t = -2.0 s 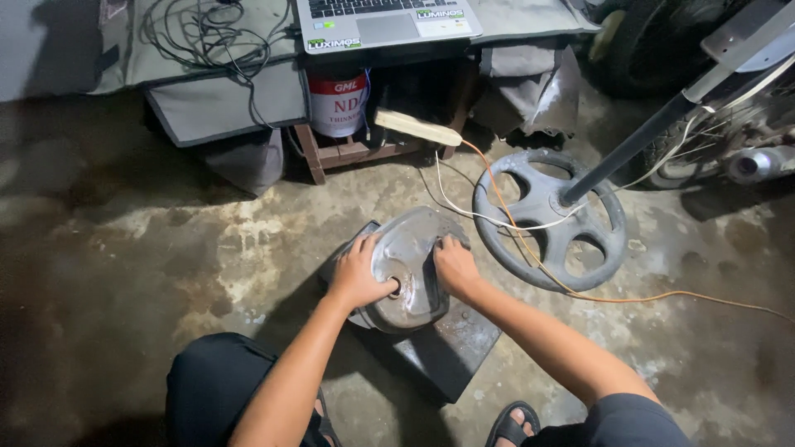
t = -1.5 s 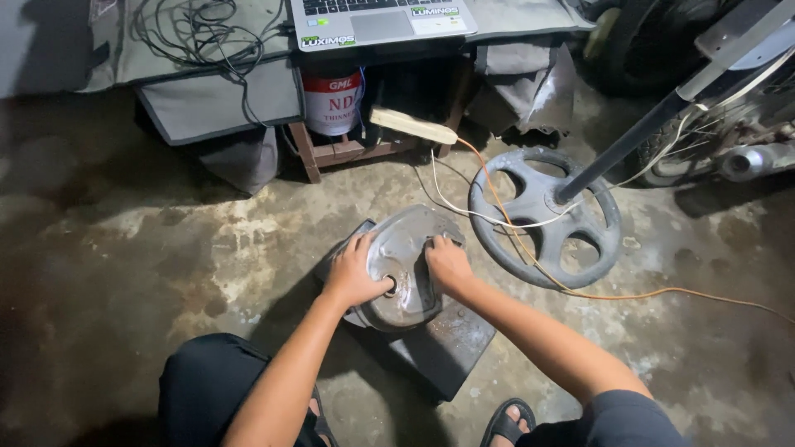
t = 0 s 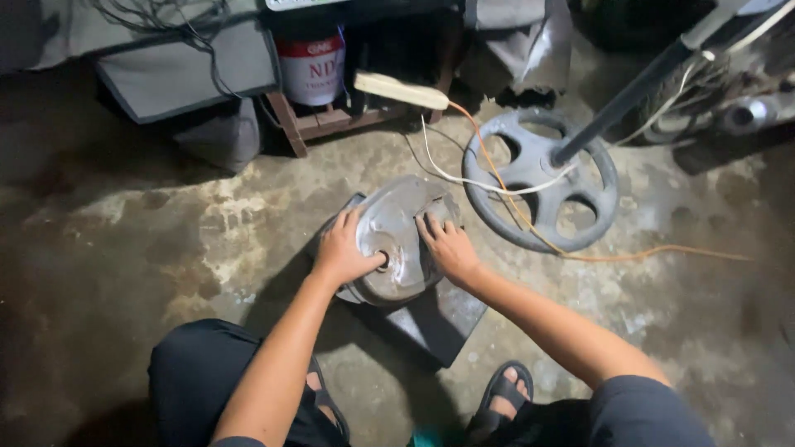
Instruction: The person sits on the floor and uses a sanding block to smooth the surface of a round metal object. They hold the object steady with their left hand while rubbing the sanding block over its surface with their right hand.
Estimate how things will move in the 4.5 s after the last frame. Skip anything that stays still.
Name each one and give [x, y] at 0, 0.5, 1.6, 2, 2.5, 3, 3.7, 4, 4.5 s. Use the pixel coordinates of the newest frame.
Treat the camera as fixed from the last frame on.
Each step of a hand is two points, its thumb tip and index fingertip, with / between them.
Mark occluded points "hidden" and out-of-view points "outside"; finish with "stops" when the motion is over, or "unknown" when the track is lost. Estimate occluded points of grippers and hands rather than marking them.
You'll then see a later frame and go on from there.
gray rounded metal tank: [396, 240] [401, 239] [398, 254] [389, 270] [393, 267] [380, 268] [380, 263] stops
dark piece of sandpaper: [435, 219] [446, 254] [437, 294] [425, 293] [428, 293] [429, 279] [434, 264] [433, 261] [426, 277]
left hand: [380, 258]/[365, 209] [384, 253]/[356, 213] [367, 264]/[367, 200] [353, 267]/[369, 203] [380, 243]/[379, 207] [384, 247]/[372, 213] [387, 243]/[378, 210] stops
right hand: [437, 244]/[418, 216] [450, 281]/[431, 250] [421, 332]/[420, 285] [416, 336]/[404, 297] [406, 348]/[409, 288] [403, 332]/[410, 273] [413, 309]/[419, 258] [413, 311]/[414, 257] [409, 310]/[409, 271]

